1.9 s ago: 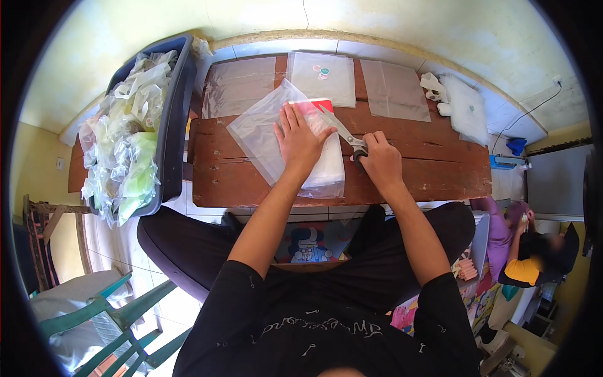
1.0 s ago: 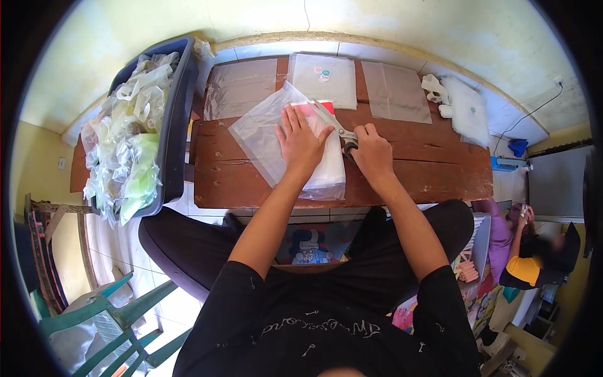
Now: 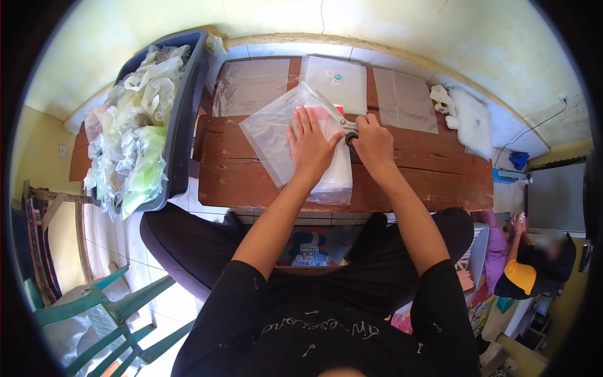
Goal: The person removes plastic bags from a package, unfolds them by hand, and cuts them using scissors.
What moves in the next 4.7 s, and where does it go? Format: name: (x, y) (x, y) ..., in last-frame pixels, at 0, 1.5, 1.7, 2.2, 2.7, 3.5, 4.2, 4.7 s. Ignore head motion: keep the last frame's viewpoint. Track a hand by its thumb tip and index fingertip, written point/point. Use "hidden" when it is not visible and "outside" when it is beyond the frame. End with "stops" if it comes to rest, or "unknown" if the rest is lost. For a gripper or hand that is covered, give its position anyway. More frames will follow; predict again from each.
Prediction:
black-handled scissors: (346, 125) (349, 78) (356, 95) (379, 129) (372, 125) stops
wide clear plastic sheet: hidden (288, 131) (290, 130) (296, 129) (296, 129) (313, 122) (337, 132) (333, 134)
right hand: (352, 137)/(361, 127) (354, 94)/(366, 85) (356, 110)/(372, 102) (380, 140)/(388, 133) (347, 140)/(355, 131) (361, 119)/(362, 115) (387, 103)/(380, 105) (386, 107)/(379, 110)

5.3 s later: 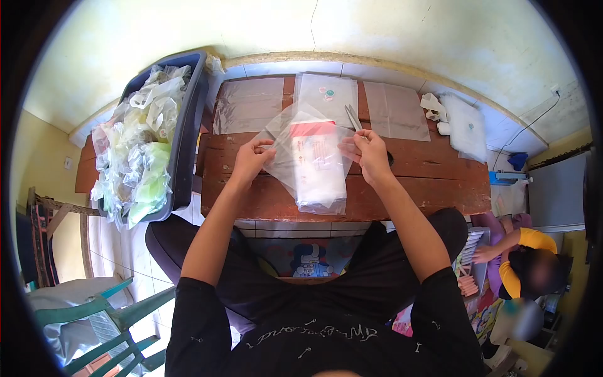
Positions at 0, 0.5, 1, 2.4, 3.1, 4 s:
wide clear plastic sheet: (305, 149) (300, 146) (259, 103) (251, 106) stops
narrow clear plastic strip: (277, 168) (277, 168) (277, 168) (277, 168) (277, 168) (324, 146)
left hand: (274, 153)/(272, 144) (264, 149)/(266, 147) (223, 111)/(224, 110) (217, 117)/(214, 114) (264, 117)/(261, 113) (301, 129)/(281, 102)
right hand: (358, 134)/(355, 134) (329, 159)/(329, 155) (286, 97)/(285, 96) (280, 108)/(282, 93) (310, 108)/(316, 101) (354, 130)/(349, 124)

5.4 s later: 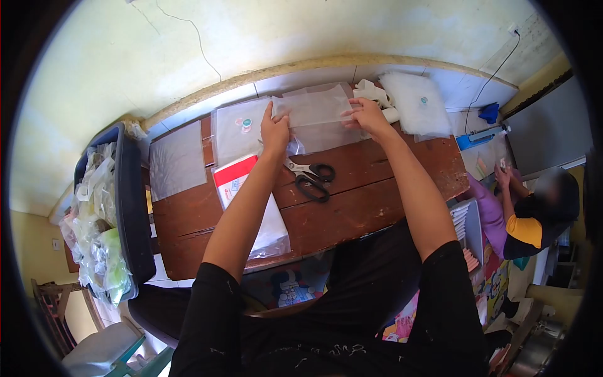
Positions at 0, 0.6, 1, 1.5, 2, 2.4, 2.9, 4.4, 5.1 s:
narrow clear plastic strip: (318, 114) (328, 127) (332, 129) (331, 131) (334, 134) (332, 135) (333, 135) (340, 130) (340, 130)
left hand: (288, 116)/(270, 103) (301, 127)/(295, 111) (305, 129)/(298, 115) (306, 129)/(300, 120) (305, 146)/(299, 131) (303, 149)/(297, 134) (306, 150)/(300, 137) (256, 166)/(249, 159) (254, 252)/(246, 238)
right hand: (353, 114)/(349, 102) (357, 116)/(357, 106) (360, 113)/(359, 110) (357, 120)/(356, 112) (368, 116)/(368, 110) (363, 114)/(361, 108) (363, 113)/(361, 107) (297, 147)/(302, 147) (256, 232)/(260, 226)

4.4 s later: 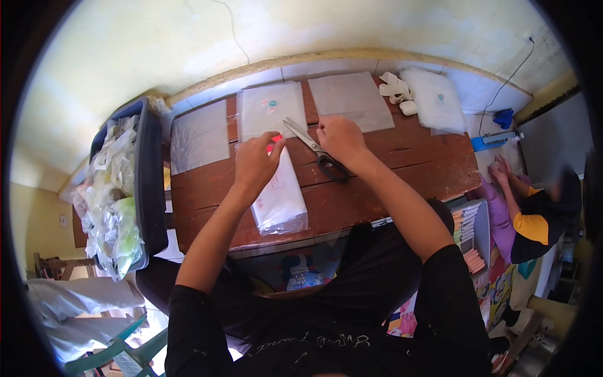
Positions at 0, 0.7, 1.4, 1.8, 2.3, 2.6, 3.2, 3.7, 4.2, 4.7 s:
red and white bag package: (276, 187) (276, 187) (270, 181) (270, 182) (268, 184) (268, 184) (271, 183) (273, 184) (251, 183) (265, 190)
left hand: (282, 141)/(276, 134) (273, 226)/(265, 211) (265, 213)/(258, 213) (267, 221)/(260, 221) (265, 220)/(264, 206) (272, 229)/(271, 209) (247, 201)/(250, 201) (249, 209)/(264, 192) (212, 183)/(226, 176) (249, 196)/(239, 177)
right hand: (322, 128)/(327, 128) (276, 206)/(280, 201) (278, 223)/(275, 215) (280, 224)/(280, 218) (277, 226)/(274, 220) (277, 222)/(274, 215) (266, 225)/(267, 198) (279, 205)/(273, 182) (278, 200)/(271, 183) (288, 212)/(285, 191)

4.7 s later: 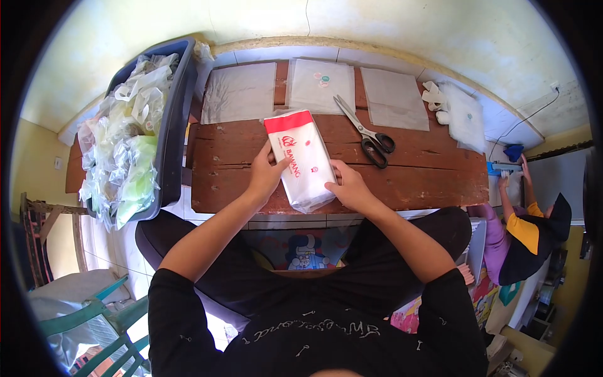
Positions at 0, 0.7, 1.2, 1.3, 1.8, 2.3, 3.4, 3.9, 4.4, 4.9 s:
left hand: (290, 160)/(281, 139) (313, 213)/(313, 192) (305, 191)/(303, 183) (305, 191)/(302, 182) (303, 191)/(305, 182) (305, 194)/(307, 186) (302, 191)/(304, 181) (305, 196)/(311, 182) (306, 193)/(312, 180) (305, 193)/(314, 178)
right hand: (327, 185)/(326, 164) (325, 214)/(323, 208) (321, 201)/(318, 191) (320, 199)/(318, 191) (318, 200)/(315, 190) (313, 194)/(314, 178) (317, 192)/(316, 184) (317, 190)/(316, 184) (318, 193)/(319, 186) (318, 195)/(317, 186)

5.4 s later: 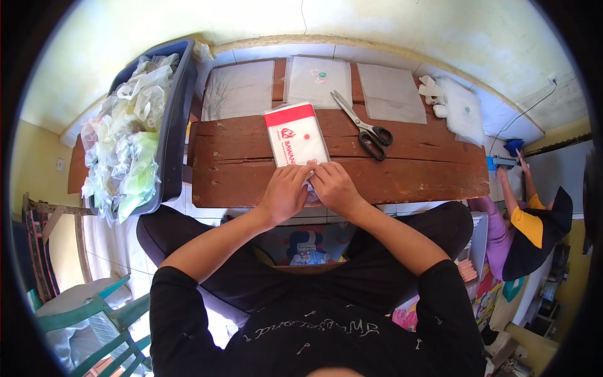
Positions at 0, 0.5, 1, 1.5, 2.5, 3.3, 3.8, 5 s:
white translucent plastic bag: hidden hidden hidden hidden (318, 189) (331, 185) (368, 187) (318, 118)
left hand: (305, 188)/(312, 167) (306, 182)/(312, 166) (307, 192)/(313, 166) (301, 193)/(311, 161) (307, 200)/(318, 170) (320, 198)/(314, 162) (314, 190)/(313, 166) (244, 108)/(253, 108)
right hand: (316, 185)/(315, 176) (318, 184)/(317, 176) (318, 188)/(318, 176) (316, 198)/(319, 188) (326, 201)/(326, 195) (350, 173)/(362, 171) (411, 155)/(431, 155) (394, 120)/(387, 105)

